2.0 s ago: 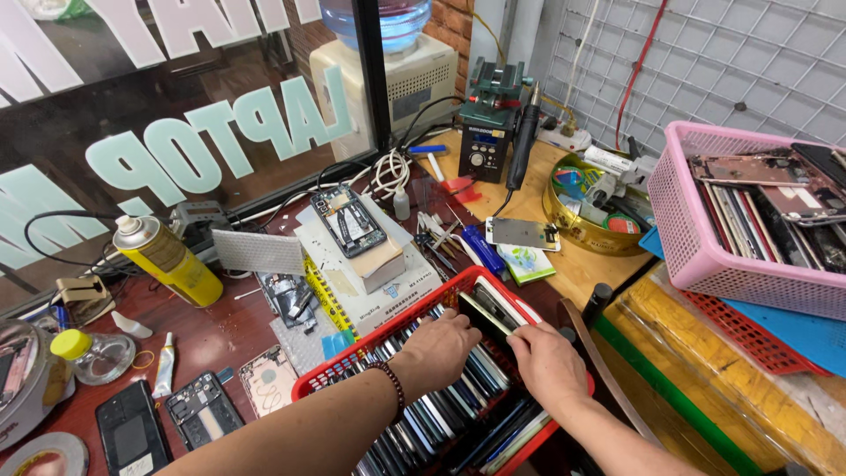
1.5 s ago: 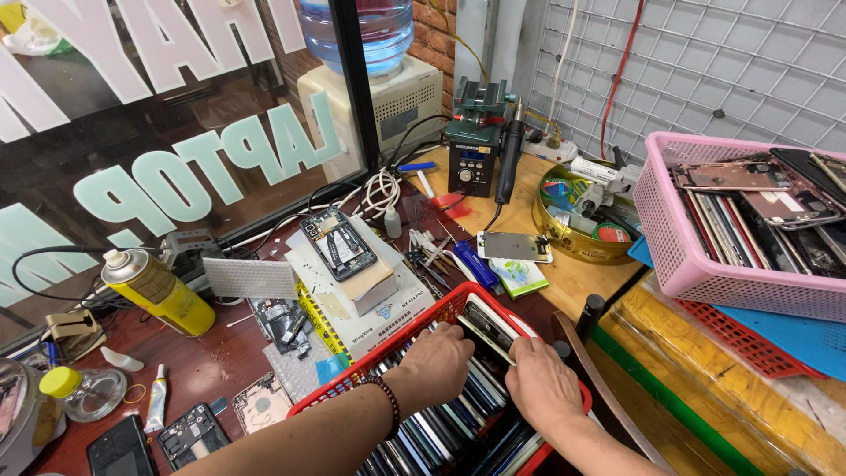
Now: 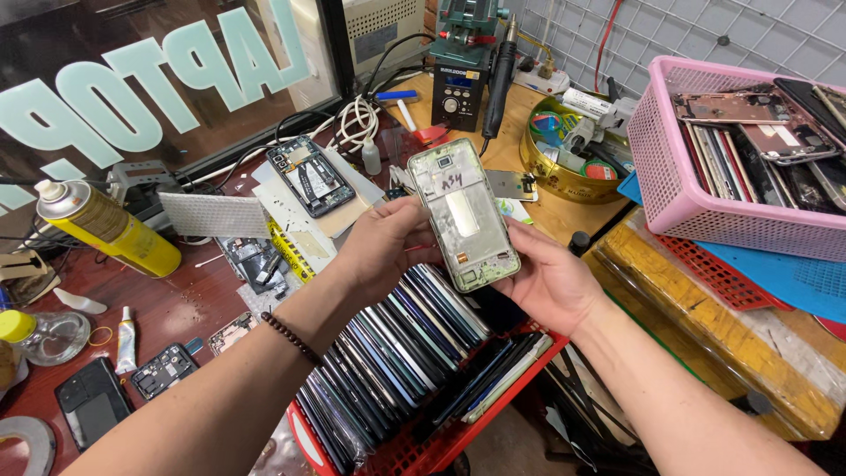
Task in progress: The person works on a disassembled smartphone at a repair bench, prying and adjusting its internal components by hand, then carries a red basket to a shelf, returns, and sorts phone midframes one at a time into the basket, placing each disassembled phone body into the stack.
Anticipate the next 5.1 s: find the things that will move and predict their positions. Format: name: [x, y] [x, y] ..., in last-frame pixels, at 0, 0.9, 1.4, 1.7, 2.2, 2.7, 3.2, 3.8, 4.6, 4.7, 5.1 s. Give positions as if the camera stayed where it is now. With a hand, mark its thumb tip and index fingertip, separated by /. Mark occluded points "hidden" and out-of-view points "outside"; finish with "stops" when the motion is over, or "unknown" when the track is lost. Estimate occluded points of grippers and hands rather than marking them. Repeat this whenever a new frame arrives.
light green phone midframe marked A54: [463, 216] [446, 200] [444, 203] [444, 204] [447, 209] [446, 214] [446, 215] [443, 217] stops
left hand: [429, 204]/[444, 209] [407, 196]/[429, 187] [406, 196]/[420, 191] [405, 194]/[420, 190] [406, 195]/[424, 196] [405, 197]/[429, 200] [405, 199]/[429, 202] [406, 201]/[429, 208] [404, 199]/[434, 204] stops
right hand: [516, 229]/[487, 213] [502, 228]/[475, 204] [497, 230]/[470, 206] [496, 231]/[470, 208] [498, 230]/[470, 209] [496, 231]/[467, 212] [496, 232]/[468, 213] [486, 239]/[457, 214] [485, 242]/[456, 220] stops

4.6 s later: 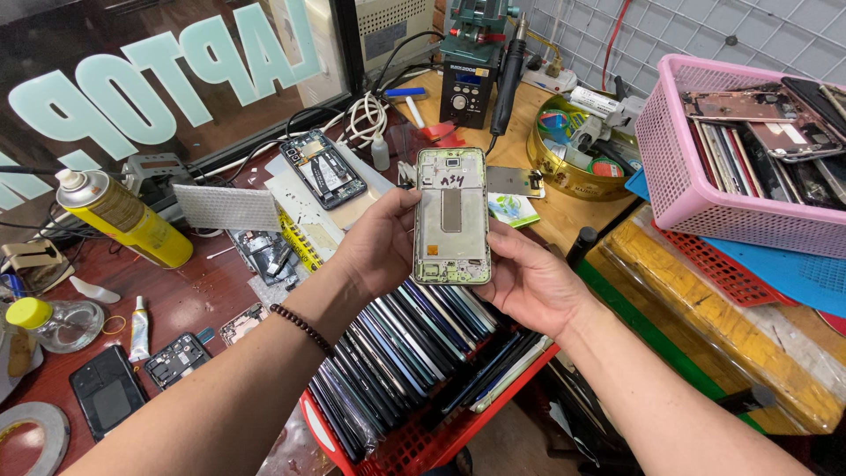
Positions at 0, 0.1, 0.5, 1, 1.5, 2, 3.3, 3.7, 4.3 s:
light green phone midframe marked A54: [451, 216] [449, 216] [450, 217] [449, 214] [464, 214] [455, 236] [424, 219] [443, 215] [447, 234]
left hand: [414, 193]/[444, 199] [415, 193]/[444, 198] [412, 193]/[445, 196] [411, 188]/[446, 190] [439, 183]/[457, 191] [435, 227]/[443, 231] [425, 212]/[430, 204] [429, 196]/[437, 185] [422, 203]/[428, 194]
right hand: [494, 235]/[465, 214] [494, 234]/[465, 215] [492, 235]/[466, 215] [486, 237]/[461, 216] [475, 242]/[454, 227] [492, 216]/[476, 217] [441, 280]/[441, 243] [460, 265]/[460, 230] [469, 255]/[464, 226]

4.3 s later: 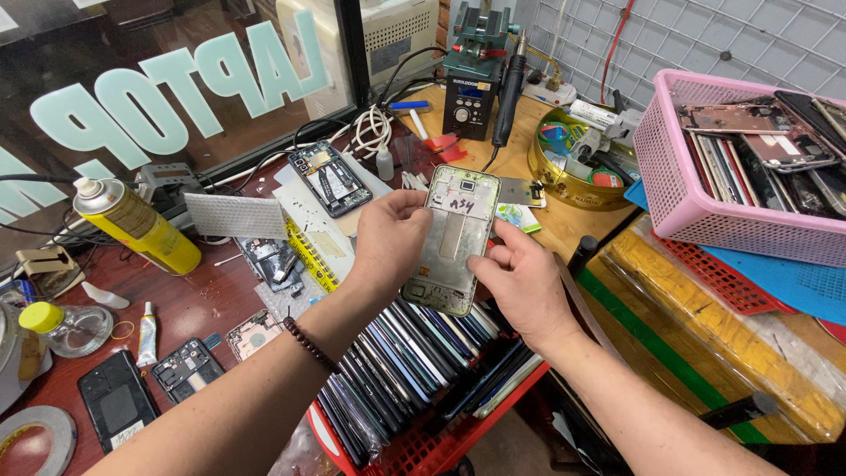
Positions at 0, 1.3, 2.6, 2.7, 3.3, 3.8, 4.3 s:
light green phone midframe marked A54: [451, 241] [468, 314] stops
red plastic basket of phone frames: [426, 368] [433, 359] [429, 373] [399, 385] outside outside hidden
left hand: [426, 211]/[432, 203] [345, 316]/[342, 304] [257, 389]/[258, 408] [223, 392]/[221, 408] outside unknown
right hand: [472, 262]/[467, 234] [498, 271]/[501, 256] [493, 270]/[529, 268] [469, 273]/[507, 263] [150, 383]/[200, 354] outside outside

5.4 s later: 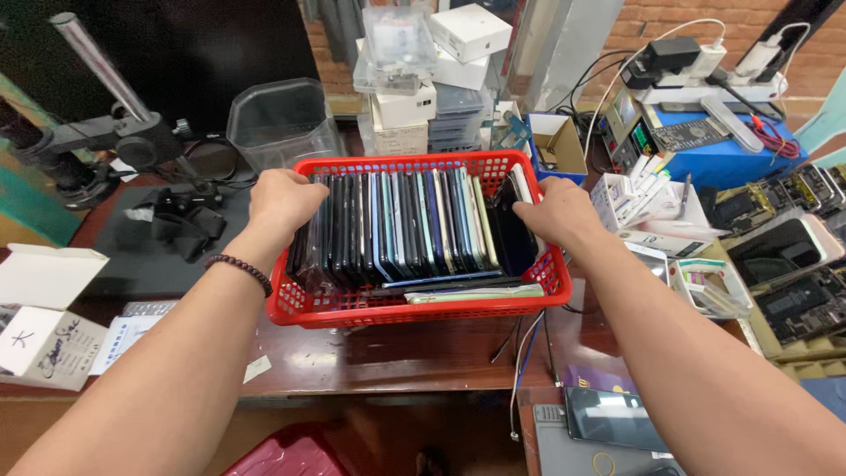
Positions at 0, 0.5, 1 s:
red plastic basket of phone frames: [416, 238] [394, 239] [394, 239]
left hand: [323, 191]/[307, 183] [547, 217]/[557, 232] outside
right hand: [517, 207]/[541, 194] [564, 241]/[546, 226] outside

